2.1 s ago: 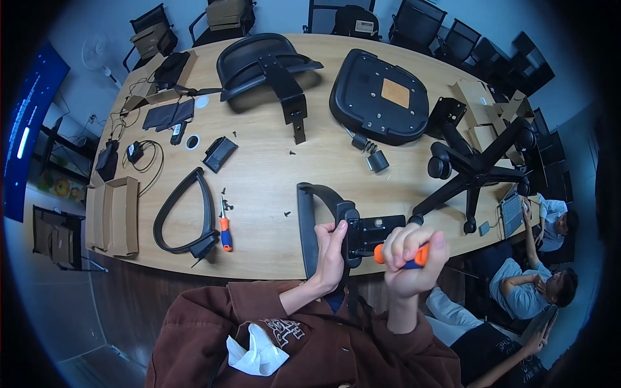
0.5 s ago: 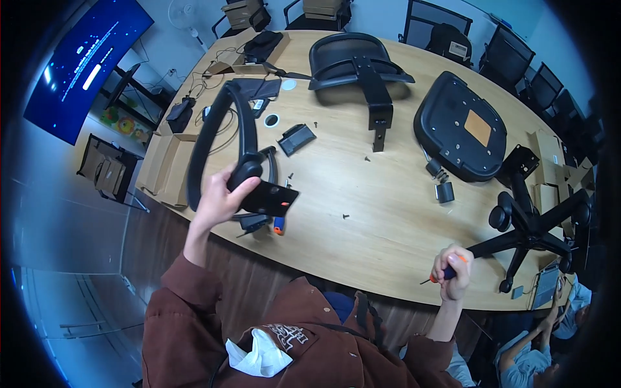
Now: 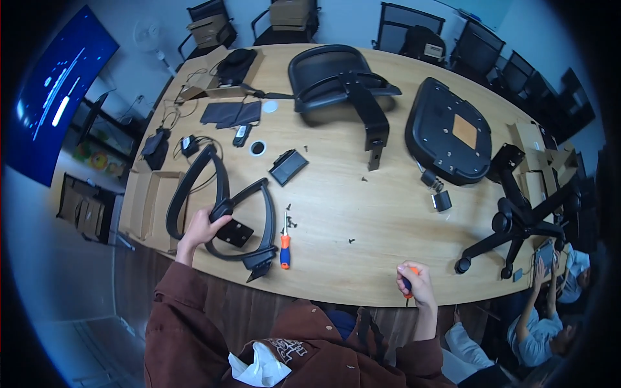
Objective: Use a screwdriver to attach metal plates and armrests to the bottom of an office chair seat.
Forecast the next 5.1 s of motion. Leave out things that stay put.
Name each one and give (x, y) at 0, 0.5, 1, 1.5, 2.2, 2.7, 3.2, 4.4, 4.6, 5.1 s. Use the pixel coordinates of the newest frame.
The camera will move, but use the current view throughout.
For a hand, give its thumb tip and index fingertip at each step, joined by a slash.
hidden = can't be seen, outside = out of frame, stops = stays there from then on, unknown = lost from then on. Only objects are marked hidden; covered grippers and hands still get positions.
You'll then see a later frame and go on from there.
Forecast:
black loop armrest with metal plate: (212, 202) (223, 210) (226, 210) (224, 209) (217, 212) stops
orange and blue screwdriver: (408, 286) (400, 294) (397, 299) (397, 300) (428, 293) (438, 291) (443, 287) (448, 248) (453, 247) (448, 276)
black chair seat: (450, 131) (450, 131) (450, 131) (450, 131) (450, 131) (453, 133) (453, 133) (457, 130) (446, 136) (387, 199)
left hand: (228, 220)/(220, 215) (236, 222)/(229, 216) (237, 224)/(232, 217) (236, 223)/(228, 217) (402, 176)/(395, 184) (417, 137)/(405, 144) (412, 135)/(407, 137) (441, 149)/(435, 143) (428, 172)/(421, 160) (331, 280)/(326, 259)
right hand: (399, 265)/(400, 278) (396, 266)/(394, 280) (399, 271)/(395, 283) (397, 271)/(395, 283) (425, 268)/(425, 277) (432, 272)/(433, 281) (436, 268)/(437, 276) (466, 221)/(453, 218) (474, 222)/(463, 223) (469, 246)/(456, 232)

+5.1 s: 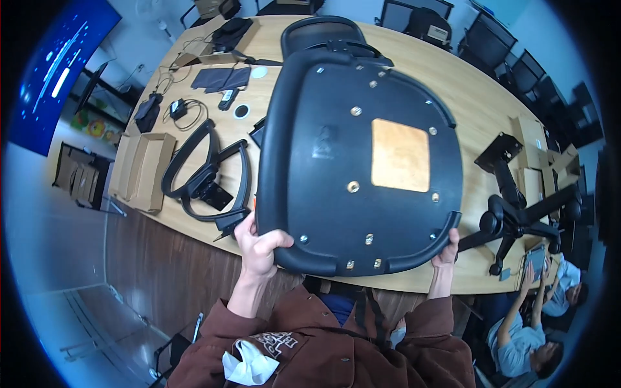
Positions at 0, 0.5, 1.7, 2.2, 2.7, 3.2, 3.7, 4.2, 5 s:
black loop armrest with metal plate: (226, 194) (226, 194) (226, 194) (226, 194) (226, 194) (226, 194) (232, 195) (223, 196) (220, 213)
orange and blue screwdriver: (429, 261) (418, 292) (417, 273) (418, 261) (426, 255) (422, 289) (418, 306) (414, 303) (267, 192)
black chair seat: (361, 163) (360, 228) (364, 206) (366, 195) (366, 185) stops
left hand: (287, 240)/(284, 217) (290, 269)/(289, 257) (306, 242)/(300, 233) (309, 224)/(303, 218) (290, 209)/(273, 204) (230, 236)/(217, 210) (240, 228)/(229, 218) (237, 224)/(231, 213) (241, 246)/(233, 234)
right hand: (454, 231)/(442, 215) (413, 280)/(414, 280) (412, 248)/(414, 256) (416, 232)/(418, 243) (424, 225)/(424, 235) (429, 255)/(424, 258) (425, 275)/(419, 276) (421, 272)/(415, 273) (257, 203)/(260, 196)

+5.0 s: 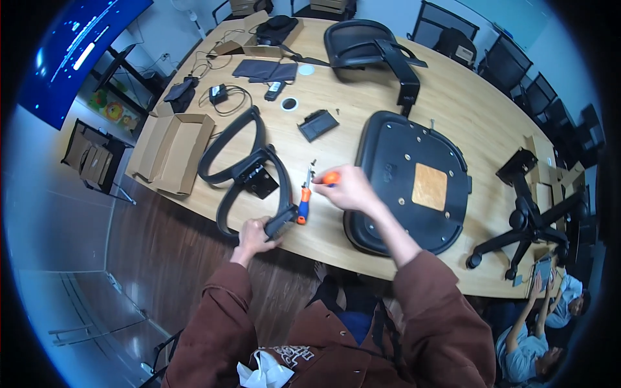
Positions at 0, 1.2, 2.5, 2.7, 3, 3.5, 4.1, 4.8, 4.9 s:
black loop armrest with metal plate: (243, 160) (243, 142) (249, 150) stops
black loop armrest with metal plate: (262, 202) (239, 235) (329, 311) (358, 308) (374, 300) (384, 295) (389, 293) (387, 287) (386, 285)
orange and blue screwdriver: (331, 179) (268, 140) (433, 283) (426, 277) (427, 272) (425, 293) (414, 302) (405, 300) (404, 300)
black chair seat: (410, 184) (410, 184) (406, 187) (410, 187) (408, 188) (407, 210) (409, 217) stops
left hand: (282, 237)/(274, 225) (253, 276)/(251, 263) (309, 334)/(310, 319) (334, 325)/(330, 316) (355, 315)/(356, 304) (365, 309)/(366, 298) (368, 308)/(368, 297) (377, 300)/(372, 288) (377, 298)/(371, 286)
right hand: (321, 189)/(322, 183) (256, 150)/(265, 142) (439, 248)/(438, 263) (432, 240)/(429, 259) (427, 243)/(428, 258) (422, 267)/(427, 278) (399, 306)/(402, 298) (394, 300)/(401, 289) (392, 299)/(400, 287)

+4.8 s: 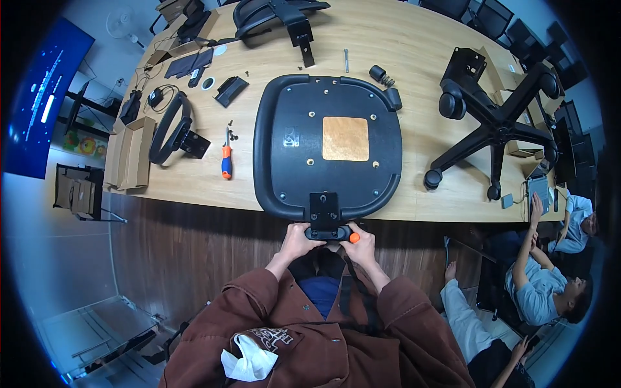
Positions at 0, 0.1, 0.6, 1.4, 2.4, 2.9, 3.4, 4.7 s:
left hand: (323, 243)/(315, 230) (322, 240)/(313, 229) (324, 236)/(306, 224) (316, 218)/(324, 223) (320, 220)/(327, 225) (246, 198)/(245, 204) (229, 140)/(231, 135) (313, 211)/(311, 208)
right hand: (341, 240)/(345, 226) (340, 239)/(345, 224) (339, 235)/(345, 220) (337, 236)/(345, 222) (336, 219)/(346, 226) stops

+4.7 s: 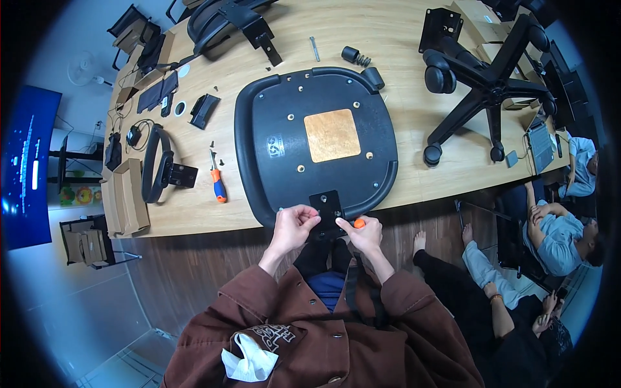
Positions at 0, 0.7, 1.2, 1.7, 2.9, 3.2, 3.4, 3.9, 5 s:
small black screw: (318, 210) (324, 198) (324, 196) (325, 197) hidden hidden hidden hidden hidden
left hand: (316, 217)/(314, 214) (321, 199)/(320, 198) (322, 198)/(321, 195) stops
right hand: (340, 220)/(352, 225) (339, 222)/(350, 223) (339, 221)/(349, 222) (338, 236)/(349, 219) stops

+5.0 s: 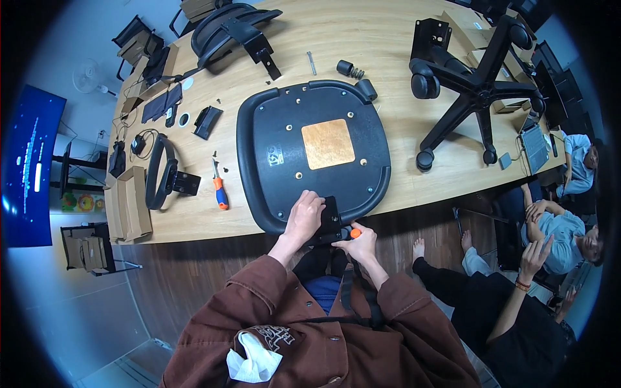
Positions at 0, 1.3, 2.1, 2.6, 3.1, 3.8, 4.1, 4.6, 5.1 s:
left hand: (322, 206)/(322, 203) (324, 207)/(321, 203) (325, 208)/(323, 201) (319, 208)/(319, 201) (324, 209)/(323, 202) (322, 209)/(324, 199) (325, 213)/(321, 205) (326, 228)/(309, 234) (328, 219)/(317, 228)

